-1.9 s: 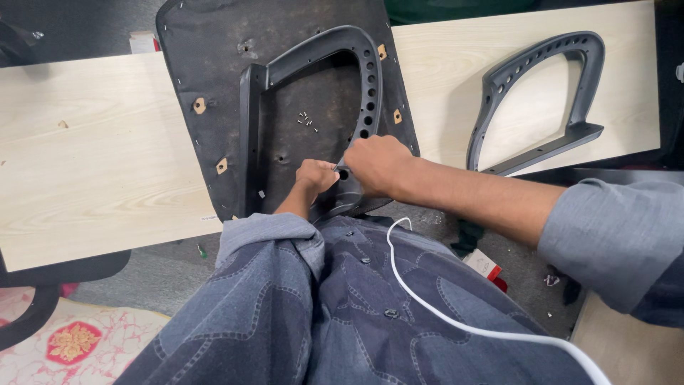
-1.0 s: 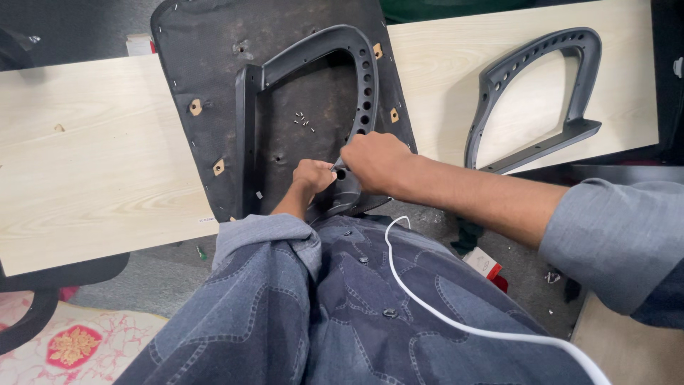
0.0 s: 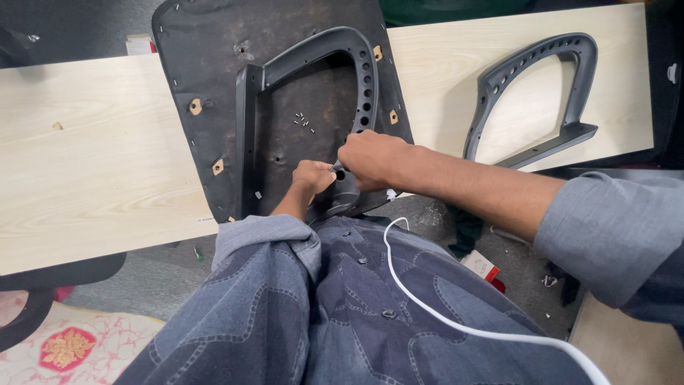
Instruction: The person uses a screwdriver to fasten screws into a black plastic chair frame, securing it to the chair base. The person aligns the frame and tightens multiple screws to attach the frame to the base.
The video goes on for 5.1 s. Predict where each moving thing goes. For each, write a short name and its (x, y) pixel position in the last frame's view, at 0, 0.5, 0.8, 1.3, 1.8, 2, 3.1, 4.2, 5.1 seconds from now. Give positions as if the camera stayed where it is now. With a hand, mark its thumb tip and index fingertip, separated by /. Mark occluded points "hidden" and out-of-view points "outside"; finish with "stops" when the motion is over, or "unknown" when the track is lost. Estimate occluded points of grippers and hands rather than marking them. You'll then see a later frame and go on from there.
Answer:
right hand: (363, 178)/(362, 168) (359, 174)/(363, 166) (370, 169)/(367, 167) (349, 168)/(364, 178) (358, 172)/(362, 157) (364, 173)/(359, 165) (357, 179)/(350, 165) (350, 186)/(359, 183) (341, 181)/(344, 178)

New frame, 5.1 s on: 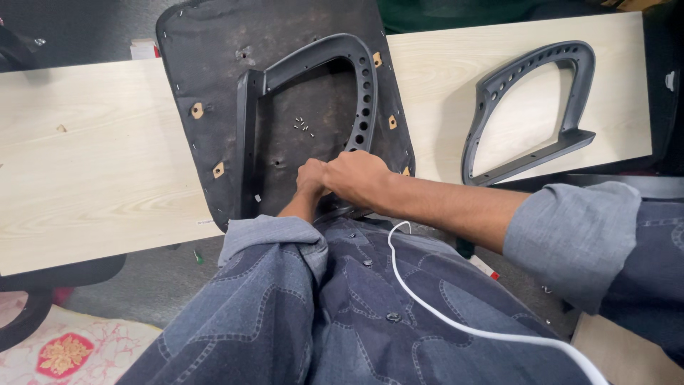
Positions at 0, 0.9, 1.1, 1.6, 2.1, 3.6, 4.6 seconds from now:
right hand: (341, 183)/(343, 180) (350, 177)/(332, 173) (349, 176)/(340, 173) (338, 166)/(356, 170) (358, 168)/(351, 167) (328, 174)/(348, 177) (350, 172)/(365, 182)

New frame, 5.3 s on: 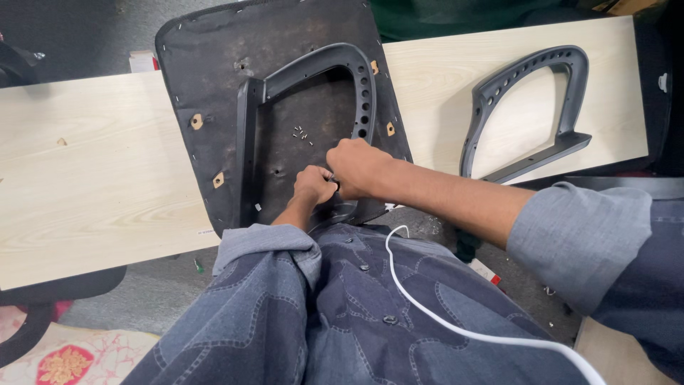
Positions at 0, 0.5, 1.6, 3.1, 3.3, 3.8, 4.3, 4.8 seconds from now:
right hand: (348, 186)/(350, 173) (355, 177)/(346, 169) (350, 182)/(339, 177) (341, 182)/(347, 172) (355, 177)/(338, 176) (336, 176)/(347, 173) (351, 177)/(339, 177) (319, 165)/(341, 164)

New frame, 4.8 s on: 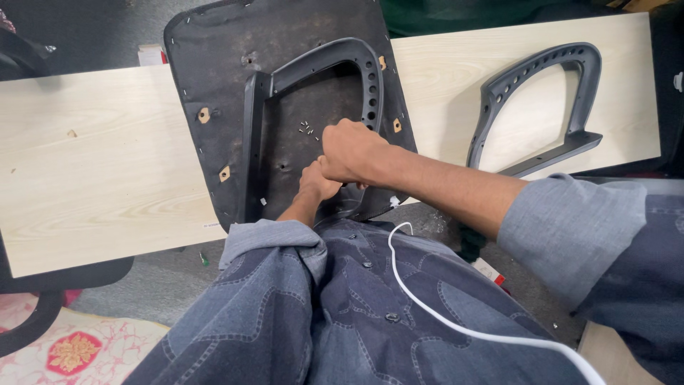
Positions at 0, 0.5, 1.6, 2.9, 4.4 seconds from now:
right hand: (324, 160)/(346, 160) (346, 169)/(346, 160) (336, 164)/(340, 157) (344, 177)/(334, 163) (346, 150)/(362, 162)

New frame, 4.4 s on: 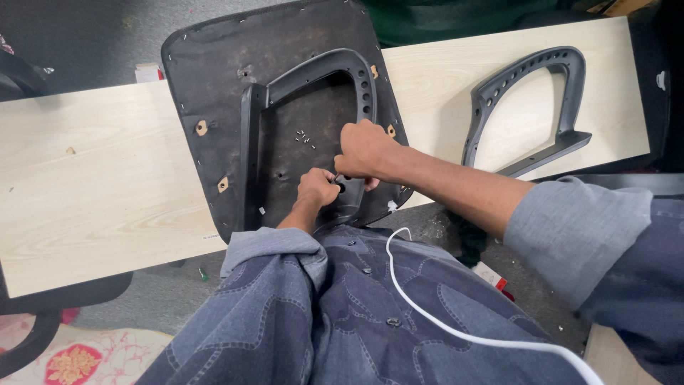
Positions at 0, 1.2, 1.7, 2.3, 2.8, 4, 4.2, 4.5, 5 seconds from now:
black plastic armrest frame: (367, 108) (367, 111) (366, 109) (367, 110) (364, 108) (371, 124) stops
red and black screwdriver: (341, 176) hidden hidden (344, 176) (371, 169) (398, 194) (398, 195) (400, 192) (396, 177)
left hand: (338, 189)/(335, 182) (337, 189)/(329, 180) (335, 190)/(335, 181) (338, 190)/(336, 180) (339, 189)/(335, 183) (311, 155)/(317, 149) (309, 154)/(313, 151) (321, 154)/(317, 153) (331, 164)/(336, 159)
right hand: (345, 159)/(361, 170) (331, 171)/(354, 168) (353, 171)/(345, 172) (349, 164)/(367, 178) (373, 176)/(375, 170) (404, 209)/(403, 191) (403, 210)/(402, 191) (405, 206)/(403, 188) (406, 184)/(402, 174)

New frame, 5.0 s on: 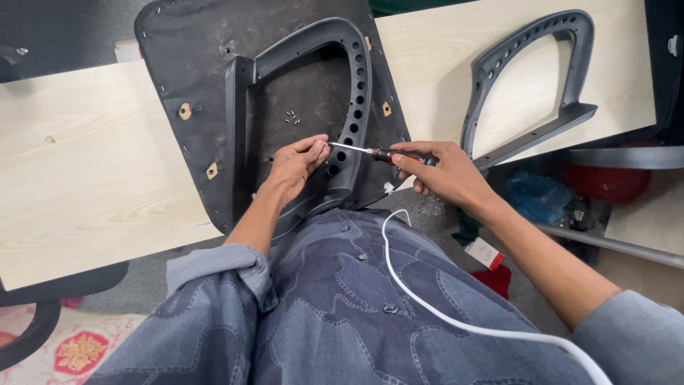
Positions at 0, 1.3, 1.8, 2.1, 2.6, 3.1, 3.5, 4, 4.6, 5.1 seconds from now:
black plastic armrest frame: (359, 99) (359, 99) (363, 96) (361, 94) (371, 137) (347, 166) (356, 161) (363, 167) (364, 180) (364, 181)
red and black screwdriver: (387, 155) (396, 146) (407, 143) (405, 142) (408, 143) (420, 152) (426, 138) (408, 128) (399, 133) (388, 128)
small metal screw: (327, 142) (329, 125) (343, 117) (341, 119) (343, 127) (371, 148) (376, 138) (371, 142) (369, 153) (368, 154)
left hand: (320, 144)/(327, 138) (332, 135)/(333, 116) (362, 177)/(334, 140) (352, 178)/(334, 146) (302, 212)/(307, 175) (266, 209)/(273, 184) (344, 161)/(336, 161) (370, 153)/(367, 144) (370, 164)/(369, 156) (369, 164)/(367, 155)
right hand: (396, 162)/(394, 152) (406, 167)/(403, 141) (413, 162)/(413, 139) (414, 160)/(413, 138) (418, 160)/(415, 138) (427, 167)/(426, 148) (431, 153)/(430, 132) (417, 135)/(406, 119) (408, 139)/(397, 126) (383, 133)/(389, 118)

